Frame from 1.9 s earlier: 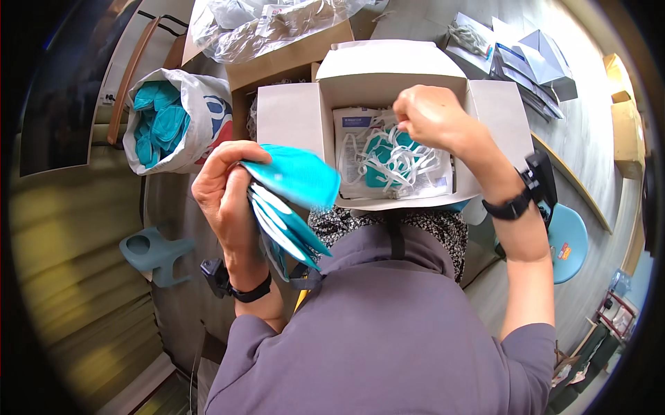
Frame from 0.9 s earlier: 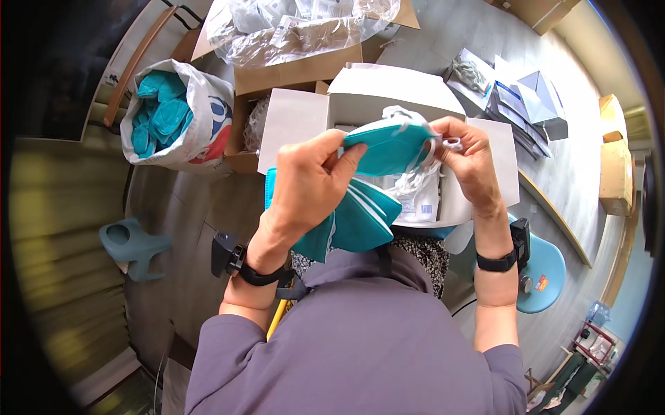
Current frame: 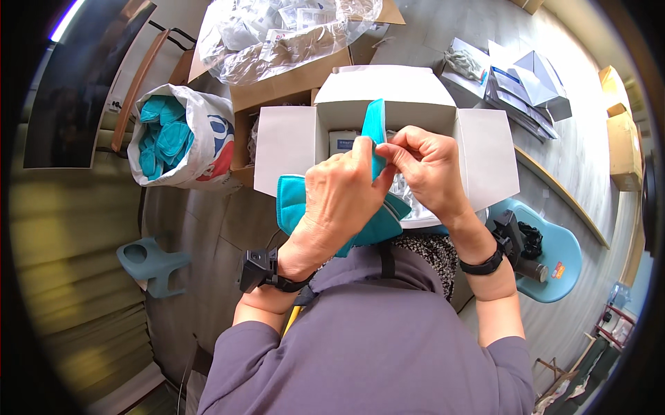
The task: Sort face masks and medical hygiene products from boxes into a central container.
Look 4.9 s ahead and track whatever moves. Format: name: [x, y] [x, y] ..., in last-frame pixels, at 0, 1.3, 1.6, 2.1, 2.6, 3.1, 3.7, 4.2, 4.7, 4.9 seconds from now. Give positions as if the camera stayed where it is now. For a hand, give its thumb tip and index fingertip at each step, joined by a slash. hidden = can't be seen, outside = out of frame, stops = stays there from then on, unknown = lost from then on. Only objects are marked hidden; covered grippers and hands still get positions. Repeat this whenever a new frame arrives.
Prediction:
stack of teal masks: [369, 223] [354, 237] [335, 258] [348, 242] [347, 254] [317, 259] [350, 243] [298, 277] [308, 208] [286, 167]
teal face mask: [374, 133] [355, 134] [355, 166] [336, 137] [320, 159] [337, 149] [364, 149] [323, 195] [358, 135] [314, 154]
left hand: [388, 165]/[368, 157] [356, 173]/[337, 187] [336, 185]/[321, 202] [336, 164]/[332, 183] [314, 182]/[316, 187] [300, 157]/[319, 184] [355, 172]/[341, 182] [301, 204]/[300, 200] [260, 110]/[297, 101] [222, 102]/[285, 115]
right hand: [384, 148]/[386, 153] [367, 161]/[375, 152] [449, 102]/[447, 102] [357, 175]/[368, 170] [422, 123]/[421, 128] [369, 172]/[367, 127] [366, 162]/[377, 148] [432, 124]/[433, 121] [383, 149]/[376, 133] [318, 235]/[324, 155]

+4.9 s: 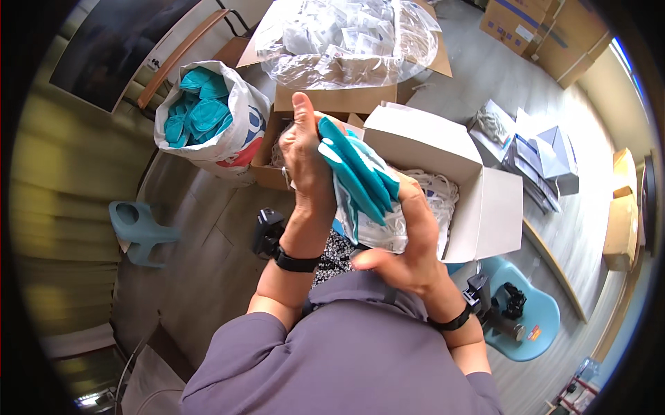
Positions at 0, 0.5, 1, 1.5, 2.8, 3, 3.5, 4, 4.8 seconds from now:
stack of teal masks: [356, 174] [370, 156] [197, 98] [202, 102] stops
bundle of white elastic straps: [431, 202] [431, 202] [431, 202] [431, 202] [492, 116] [519, 116] [454, 140] [376, 61] [315, 128]
left hand: [300, 97]/[349, 130] [347, 168]/[340, 145] [196, 92]/[176, 108] [393, 118]/[394, 98] [461, 176]/[461, 179] [433, 127]/[445, 149] [452, 160]/[459, 140] [373, 74]/[378, 77] [319, 129]/[312, 97]
right hand: [355, 243]/[382, 175] [403, 182]/[410, 152] [450, 196]/[450, 185] [433, 209]/[441, 166] [538, 122]/[539, 87] [561, 124]/[560, 92] [486, 128]/[454, 120] [425, 234]/[421, 219] [440, 301]/[437, 276]

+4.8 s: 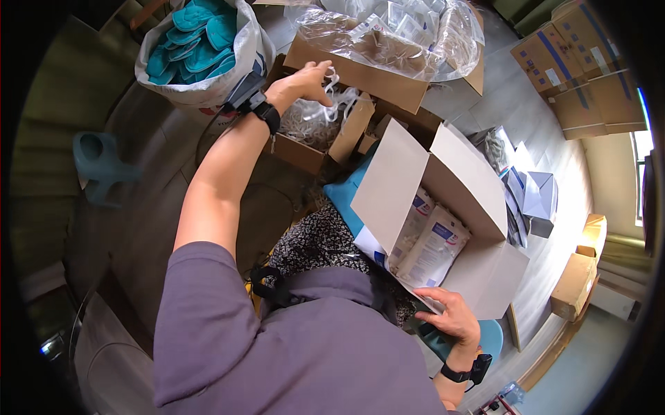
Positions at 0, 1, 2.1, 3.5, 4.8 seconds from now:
bundle of white elastic straps: [330, 102] [319, 120] hidden hidden hidden
white plastic mask wrapper: [433, 249] [418, 238] [445, 226] [442, 271] [452, 288]
teal face mask: hidden hidden hidden [442, 251] [428, 216]
left hand: [331, 100]/[332, 62] [412, 213]/[405, 197] [420, 223]/[434, 215] [432, 265]/[435, 268] [441, 184]/[447, 189]
right hand: [417, 317]/[419, 292] [381, 309]/[386, 275] [438, 236]/[454, 221] [454, 214]/[455, 225] [482, 284]/[455, 282]

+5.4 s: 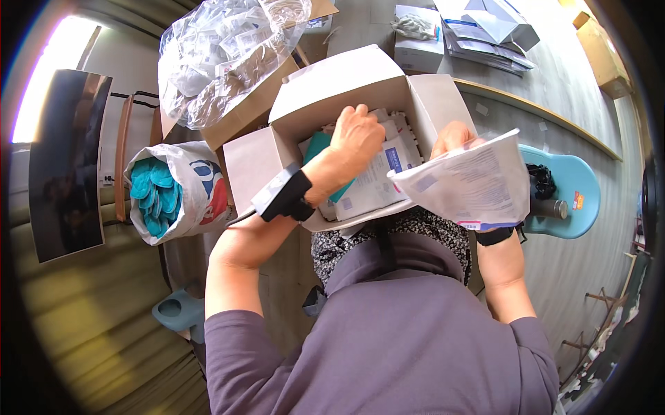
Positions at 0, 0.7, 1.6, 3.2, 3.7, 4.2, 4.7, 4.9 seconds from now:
white plastic mask wrapper: [468, 187] [398, 215] [425, 165] [444, 250] [435, 246] [404, 210] [384, 213] [433, 186]
white plastic mask wrapper: [379, 174] [375, 180] [370, 150] [419, 243] [410, 239] [391, 197] [367, 206] [429, 170]
teal face mask: hidden hidden [339, 160] [351, 159] [378, 189] stops
white plastic mask wrapper: hidden hidden [351, 130] [351, 130] [379, 145] [366, 151] [320, 187] [305, 169]
left hand: [377, 153]/[368, 140] [392, 154]/[381, 148] [357, 186]/[347, 183] [355, 132]/[347, 128] [361, 142]/[359, 119] [376, 133]/[373, 127] [386, 142]/[375, 141] [397, 160]/[389, 154]
right hand: [463, 142]/[449, 155] [399, 140]/[401, 141] [419, 75]/[425, 91] [423, 158]/[447, 165] [408, 158]/[426, 154] [413, 129]/[411, 104] [384, 121]/[392, 124] [402, 69]/[414, 82]

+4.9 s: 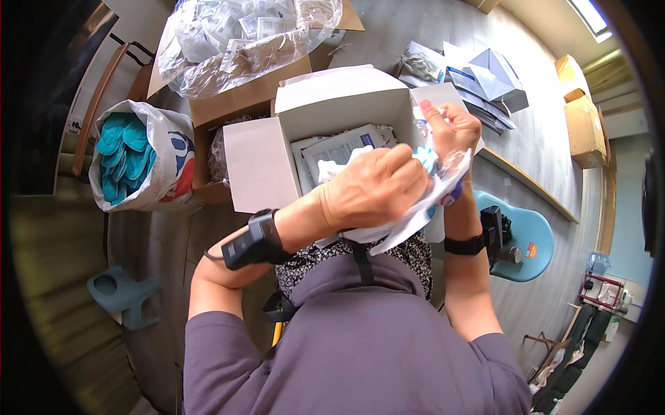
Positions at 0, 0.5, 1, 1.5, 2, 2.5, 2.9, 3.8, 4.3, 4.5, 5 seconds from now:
white plastic mask wrapper: [424, 213] [414, 222] [396, 217] [419, 185] [435, 246] [430, 244] [454, 253] [442, 263] [431, 262] [478, 248] [462, 252]
white plastic mask wrapper: [431, 197] [416, 211] [398, 210] [424, 179] [444, 233] [433, 231] [468, 247] [451, 252] [437, 249] [487, 231] [468, 238]
white plastic mask wrapper: [364, 166] [359, 145] [353, 139] [395, 115] [428, 84] [456, 141] [482, 141] [459, 185] [457, 213] [500, 174] [481, 225]
teal face mask: [424, 159] [358, 140] [353, 131] [366, 127] [381, 123] [370, 149] [391, 145] [330, 214] stops
white plastic mask wrapper: hidden hidden hidden hidden hidden hidden [401, 201] [400, 172] [358, 169] [386, 176] [378, 152]
left hand: [409, 183]/[406, 175] [338, 111]/[339, 121] [346, 94]/[359, 103] [339, 162]/[338, 146] [354, 252]/[354, 249] [353, 198]/[351, 190] [365, 142]/[367, 140] [398, 152]/[397, 146] [435, 183]/[434, 175] [425, 223]/[429, 218] [366, 110]/[359, 107]
right hand: [426, 105]/[430, 119] [435, 146]/[450, 140] [415, 160]/[398, 144] [449, 119]/[451, 117] [455, 128]/[453, 134] [468, 148]/[461, 150] [487, 160]/[476, 151] [446, 161]/[452, 146] [453, 151]/[453, 156] [489, 146]/[485, 137] [489, 160]/[494, 146]

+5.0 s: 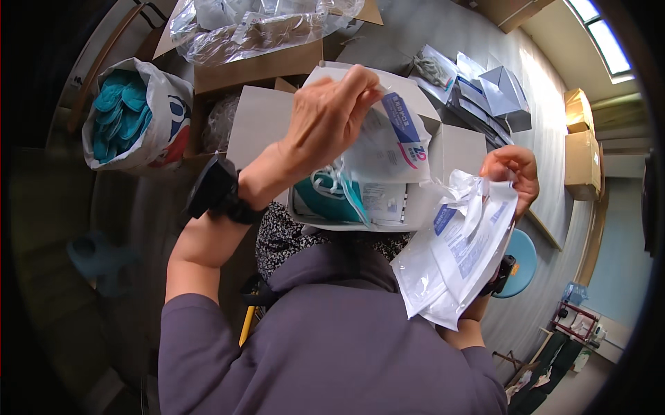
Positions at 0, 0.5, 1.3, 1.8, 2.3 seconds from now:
white plastic mask wrapper: [452, 254] [455, 250] [443, 248] [481, 259] [476, 265]
white plastic mask wrapper: [460, 241] [463, 242] [453, 233] [493, 232] [490, 219]
white plastic mask wrapper: [478, 228] [476, 232] [469, 216] [507, 210] [504, 200]
white plastic mask wrapper: [382, 140] [403, 160] [466, 96] [509, 117] [502, 145]
teal face mask: hidden hidden [464, 111] [417, 143] hidden
left hand: [377, 97]/[370, 92] [414, 77]/[401, 79] [412, 115]/[414, 98] [402, 159]/[400, 112] [402, 235]/[495, 147]
right hand: [492, 166]/[498, 154] [469, 200]/[502, 155] [502, 140]/[479, 159] [502, 145]/[486, 156] [494, 130]/[477, 126]

